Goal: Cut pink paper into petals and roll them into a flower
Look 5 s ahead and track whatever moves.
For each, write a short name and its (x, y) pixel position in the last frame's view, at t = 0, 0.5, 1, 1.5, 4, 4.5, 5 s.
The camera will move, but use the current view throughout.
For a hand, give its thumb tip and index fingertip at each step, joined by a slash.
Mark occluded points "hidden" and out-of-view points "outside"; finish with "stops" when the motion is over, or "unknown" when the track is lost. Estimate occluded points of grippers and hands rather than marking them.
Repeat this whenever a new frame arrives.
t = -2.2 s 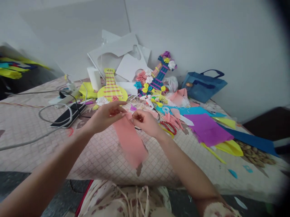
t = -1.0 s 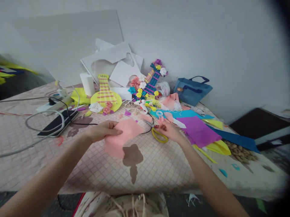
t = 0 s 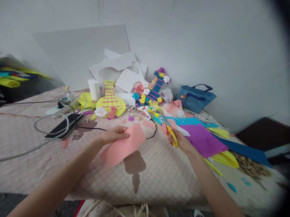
scissors with red and yellow handles: (169, 131) (159, 136) (161, 152) (156, 173) hidden (157, 179) (157, 178)
left hand: (130, 136)/(127, 139) (133, 139)/(126, 143) (134, 128)/(127, 133) (128, 122)/(125, 128) (128, 145)/(130, 140) (127, 145)/(132, 140) (129, 148)/(133, 143)
right hand: (167, 135)/(167, 134) (148, 141)/(152, 139) (157, 152)/(153, 154) (168, 171)/(147, 188) unknown

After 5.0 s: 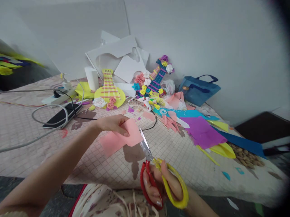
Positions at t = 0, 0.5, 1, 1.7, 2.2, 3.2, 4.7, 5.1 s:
pink paper sheet: (122, 137) (122, 137) (122, 138) (123, 139) (123, 139) (123, 139) (125, 142) (125, 142)
scissors with red and yellow handles: (155, 166) (154, 166) (154, 167) (153, 165) (153, 166) (153, 166) (151, 162) (152, 163)
left hand: (128, 138)/(132, 133) (127, 138)/(130, 133) (127, 138)/(131, 134) (129, 140)/(132, 135) (129, 141)/(131, 136) (128, 140)/(130, 136) (130, 146)/(133, 141) (128, 146)/(131, 141)
right hand: (164, 160)/(145, 181) (162, 159)/(148, 182) (164, 162)/(149, 183) (163, 157)/(147, 181) (164, 158)/(148, 182) (163, 158)/(149, 183) (162, 153)/(145, 178) (161, 155)/(148, 178)

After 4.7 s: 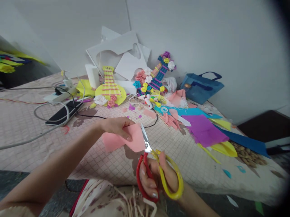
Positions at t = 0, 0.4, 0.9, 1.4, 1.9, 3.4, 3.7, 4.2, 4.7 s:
pink paper sheet: (126, 139) (125, 139) (125, 142) (124, 135) (130, 113) (126, 102) (134, 107) (141, 128) (140, 120)
pink paper strip: hidden hidden hidden hidden (130, 113) (136, 122) stops
scissors with red and yellow handles: (152, 159) (153, 160) (151, 158) (161, 144) (166, 123) (167, 121) stops
left hand: (131, 143)/(134, 138) (129, 142)/(132, 138) (130, 146)/(134, 141) (127, 135)/(130, 131) (131, 100)/(130, 101) (125, 97)/(125, 98) (134, 108)/(133, 110) (139, 125)/(135, 125) (140, 115)/(134, 118)
right hand: (163, 150)/(145, 174) (162, 152)/(148, 174) (161, 150)/(145, 173) (160, 146)/(155, 152) (165, 122)/(167, 120) (146, 110)/(146, 111) (147, 111)/(129, 120) (144, 113)/(141, 115) (146, 113)/(144, 112)

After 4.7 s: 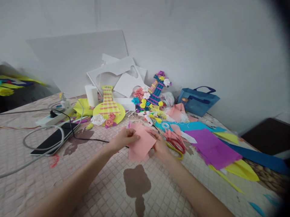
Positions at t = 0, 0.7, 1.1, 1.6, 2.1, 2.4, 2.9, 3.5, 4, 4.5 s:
left hand: (141, 137)/(135, 140) (140, 133)/(137, 137) (141, 133)/(139, 127) (141, 134)/(138, 136) (140, 132)/(137, 135) (140, 131)/(137, 135) (140, 131)/(137, 134) (140, 131)/(137, 134) (140, 132)/(137, 134) (143, 137)/(142, 136)
right hand: (148, 133)/(145, 132) (157, 129)/(146, 130) (147, 136)/(148, 138) stops

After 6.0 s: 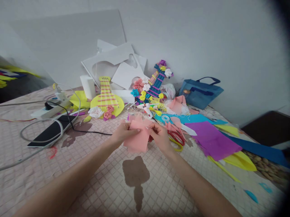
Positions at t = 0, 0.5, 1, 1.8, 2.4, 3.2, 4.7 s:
pink paper sheet: (138, 135) (137, 145) (137, 143) (137, 143) (137, 142) (135, 137) (141, 135)
left hand: (142, 130)/(141, 131) (143, 139)/(135, 140) (143, 131)/(138, 136) (141, 129)/(140, 135) (141, 128)/(138, 132) (137, 124)/(134, 129) (138, 134)/(135, 133)
right hand: (148, 128)/(148, 131) (143, 133)/(145, 136) (143, 133)/(145, 136) (149, 125)/(145, 136) (143, 135)/(146, 137) (145, 135)/(148, 137) (149, 127)/(153, 131)

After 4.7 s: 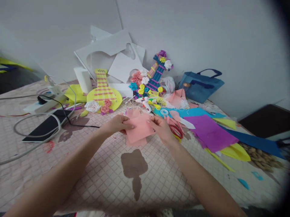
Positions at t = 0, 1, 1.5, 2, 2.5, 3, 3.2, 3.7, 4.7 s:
pink paper sheet: (139, 128) (135, 160) (135, 156) (137, 159) (134, 157) (134, 159) stops
left hand: (136, 128)/(133, 127) (122, 148)/(122, 143) (143, 171)/(149, 160) (142, 172)/(148, 160) (144, 172)/(149, 158) (129, 196)/(137, 170) (116, 211)/(125, 176) (128, 189)/(137, 160) (115, 204)/(128, 170)
right hand: (148, 121)/(151, 125) (147, 155)/(148, 159) (146, 154)/(146, 157) (156, 160)/(152, 158) (148, 165)/(142, 151) stops

